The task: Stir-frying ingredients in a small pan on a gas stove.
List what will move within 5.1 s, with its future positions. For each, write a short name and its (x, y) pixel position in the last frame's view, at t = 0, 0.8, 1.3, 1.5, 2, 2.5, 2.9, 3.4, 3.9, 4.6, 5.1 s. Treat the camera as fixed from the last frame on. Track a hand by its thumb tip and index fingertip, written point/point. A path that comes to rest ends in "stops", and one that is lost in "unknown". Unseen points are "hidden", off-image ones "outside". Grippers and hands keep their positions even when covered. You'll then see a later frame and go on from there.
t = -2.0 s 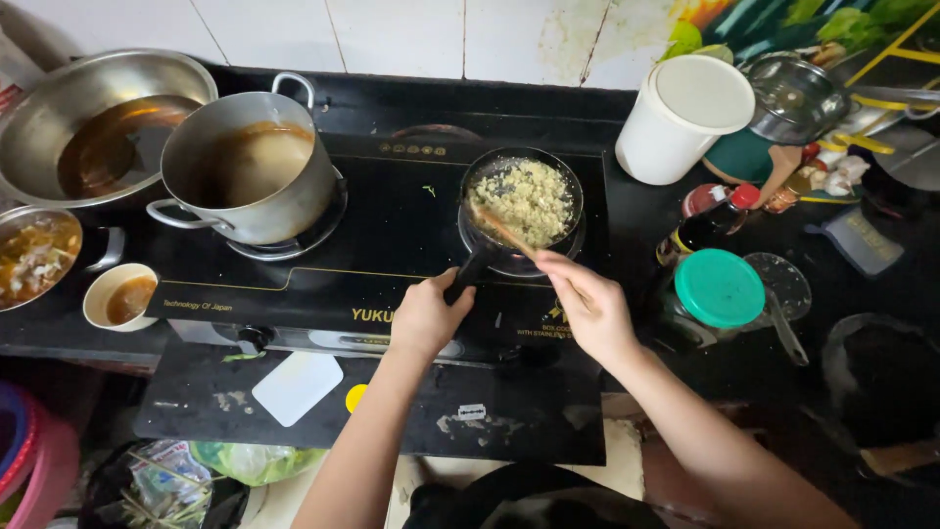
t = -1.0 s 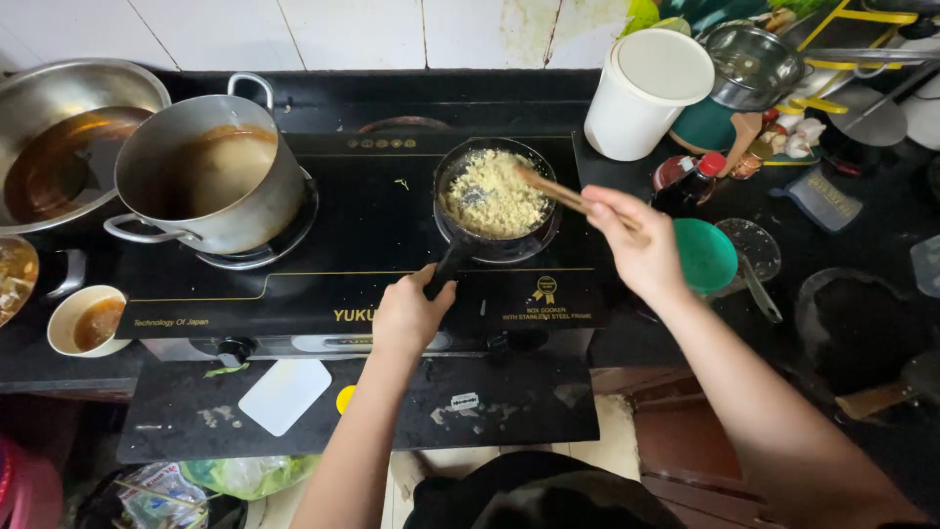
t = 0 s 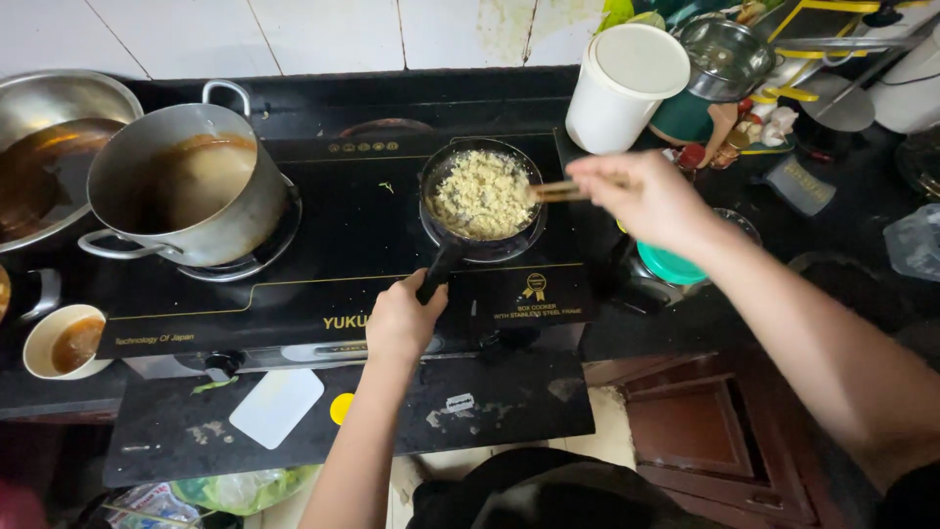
pair of wooden chopsticks: (573, 190) (554, 203) (562, 202) (519, 198) (515, 184) (544, 200) (541, 198) (521, 222) (506, 157) (556, 182) (541, 197)
right hand: (587, 183)/(573, 162) (551, 198)/(532, 184) (571, 186)/(555, 164) (536, 183)/(520, 166) (522, 186)/(510, 168) (551, 200)/(532, 186) (556, 196)/(536, 186) (523, 225)/(507, 215) (504, 152)/(492, 141) (572, 168)/(556, 158) (542, 189)/(522, 175)

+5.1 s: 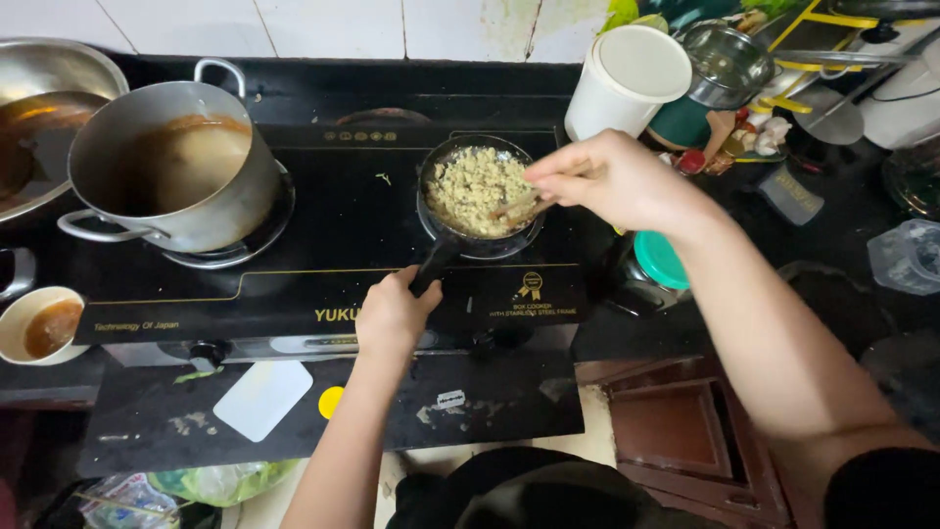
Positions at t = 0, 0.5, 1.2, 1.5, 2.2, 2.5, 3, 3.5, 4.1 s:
pair of wooden chopsticks: (543, 195) (505, 188) (505, 206) (525, 174) (528, 172) (522, 173) (503, 181) (542, 211) (539, 253)
right hand: (545, 188)/(526, 172) (521, 163)/(506, 145) (508, 201)/(492, 187) (534, 174)/(518, 168) (528, 162)/(516, 161) (520, 167)/(509, 165) (499, 177)/(488, 167) (562, 215)/(554, 189) (546, 296)/(540, 277)

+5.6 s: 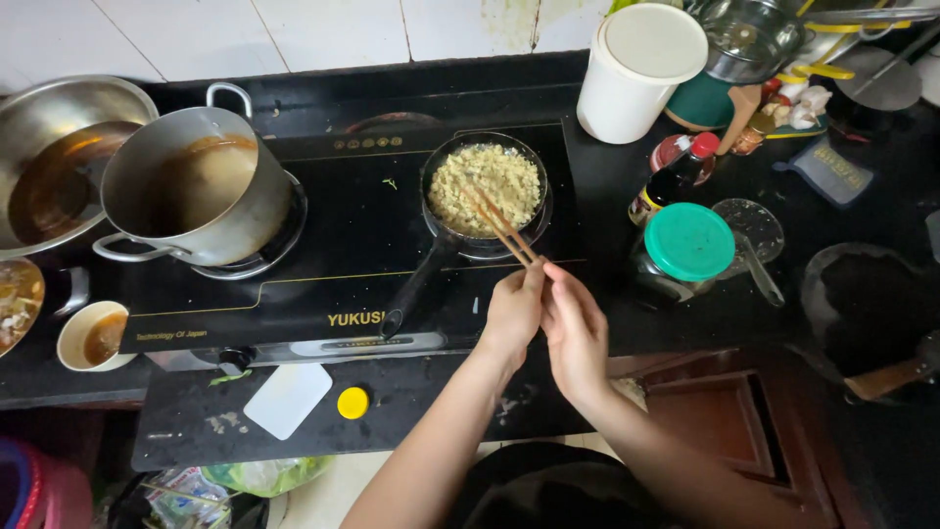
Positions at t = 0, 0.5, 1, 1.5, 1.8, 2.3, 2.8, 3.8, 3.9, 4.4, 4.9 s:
pair of wooden chopsticks: (514, 241) (514, 266) (544, 182) (535, 230) (540, 234) (517, 254) (589, 235) (586, 266) (587, 265) (579, 268) (579, 268)
left hand: (541, 259)/(549, 272) (530, 283)/(537, 296) (473, 280)/(474, 280) (496, 291)/(489, 279) (491, 283)/(489, 276) (524, 284)/(536, 277) (559, 300)/(549, 280) (439, 289)/(445, 265) (457, 309)/(471, 294) (503, 363)/(498, 368) (510, 339)/(505, 368)
right hand: (558, 283)/(545, 267) (538, 308)/(536, 282) (570, 270)/(570, 236) (569, 284)/(561, 259) (570, 288)/(562, 267) (539, 339)/(528, 303) (584, 317)/(582, 290) (553, 337)/(592, 304) (557, 338)/(596, 304) (642, 304)/(673, 270) (641, 294)/(655, 266)

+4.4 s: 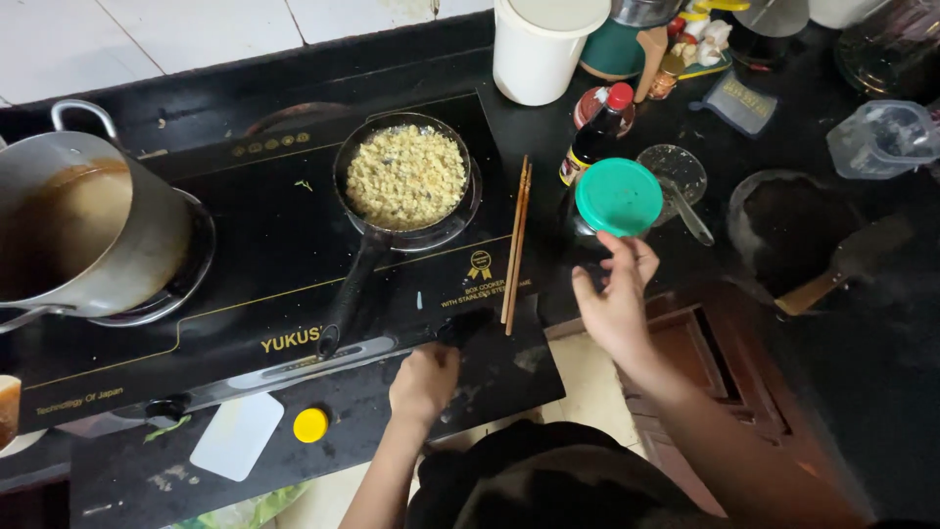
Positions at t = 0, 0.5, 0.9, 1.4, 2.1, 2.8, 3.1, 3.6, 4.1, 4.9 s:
clear jar of dark red oil: (602, 225) (602, 225) (602, 225) (607, 232) (619, 241) (549, 229) (476, 252) (394, 252) (313, 237) (264, 182)
green jar lid: (618, 197) (618, 197) (618, 197) (618, 198) (634, 198) (563, 176) (497, 193) (405, 197) (472, 44) (554, 144)
left hand: (454, 356)/(450, 360) (457, 330)/(459, 358) (457, 332)/(456, 356) (484, 344)/(458, 365) (662, 293)/(570, 222) (602, 268)/(488, 193) (518, 296)/(392, 220) (439, 305)/(294, 224) (352, 308)/(226, 199) (299, 253)/(180, 148)
right hand: (577, 273)/(602, 234) (575, 263)/(584, 233) (564, 263)/(569, 234) (588, 219)/(633, 154) (595, 219)/(654, 154) (599, 233)/(525, 119) (456, 174)/(504, 110) (380, 264)/(363, 86) (531, 139)/outside (537, 205)/(563, 81)

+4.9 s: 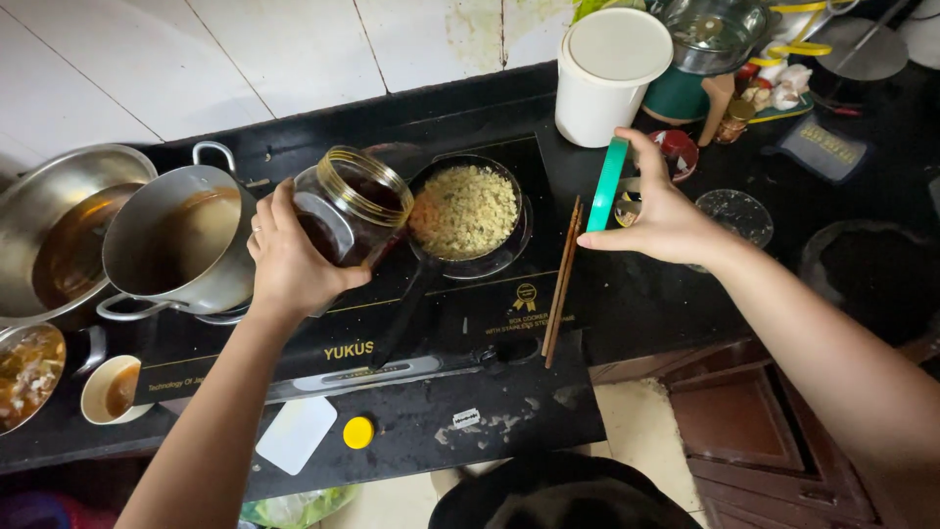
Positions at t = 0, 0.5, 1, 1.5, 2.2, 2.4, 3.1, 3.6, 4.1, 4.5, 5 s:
clear jar of dark red oil: (350, 210) (355, 206) (365, 205) (369, 193) (372, 195) (370, 197) (364, 199) (428, 194) (558, 194) (698, 229) (875, 265)
green jar lid: (607, 187) (610, 198) (617, 206) (610, 210) (604, 209) (602, 210) (430, 114) (441, 139) (591, 146) (762, 190) outside
left hand: (371, 272)/(290, 181) (379, 265)/(300, 175) (385, 262)/(312, 174) (387, 250)/(314, 158) (389, 249)/(318, 159) (390, 250)/(316, 161) (368, 255)/(305, 151) (460, 252)/(367, 140) (576, 267)/(487, 141) (693, 297)/(617, 161) (853, 335)/(804, 201)
right hand: (587, 243)/(618, 129) (591, 257)/(620, 145) (593, 259)/(621, 149) (592, 261)/(618, 154) (588, 262)/(615, 154) (586, 263)/(612, 154) (451, 192)/(409, 40) (396, 172)/(427, 130) (556, 141)/(565, 102) (771, 259)/(680, 134) outside/(927, 104)

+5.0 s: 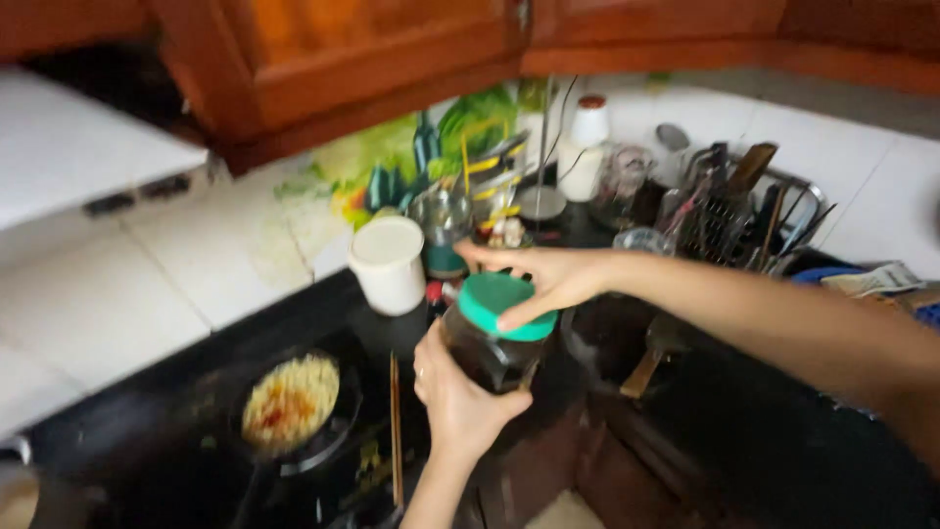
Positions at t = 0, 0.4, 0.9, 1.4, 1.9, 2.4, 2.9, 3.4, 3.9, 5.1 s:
pair of wooden chopsticks: (395, 429) (395, 429) (395, 429) (395, 429) (395, 429) (395, 429) (395, 429) (422, 398) (366, 375) (367, 418)
clear jar of dark red oil: (495, 341) (577, 234) (709, 89) (585, 7) outside hidden hidden hidden hidden hidden
green jar lid: (507, 304) (567, 161) outside outside outside hidden hidden hidden hidden hidden
wooden cabinet door: (360, 37) (360, 37) outside (333, 53) (316, 98) (587, 7) hidden hidden hidden hidden
left hand: (525, 388)/(444, 320) (591, 251)/(548, 195) (503, 60)/(461, 45) (548, 280)/(479, 224) (507, 310)/(511, 297) (660, 182)/(658, 131) (502, 284)/(503, 276) outside outside outside
right hand: (510, 329)/(459, 251) (580, 246)/(573, 194) (723, 88)/(733, 30) (616, 0)/outside outside (513, 156)/(479, 151) (430, 385)/(431, 375) (421, 474)/(415, 466) (341, 403)/(326, 395) (333, 464)/(307, 474)

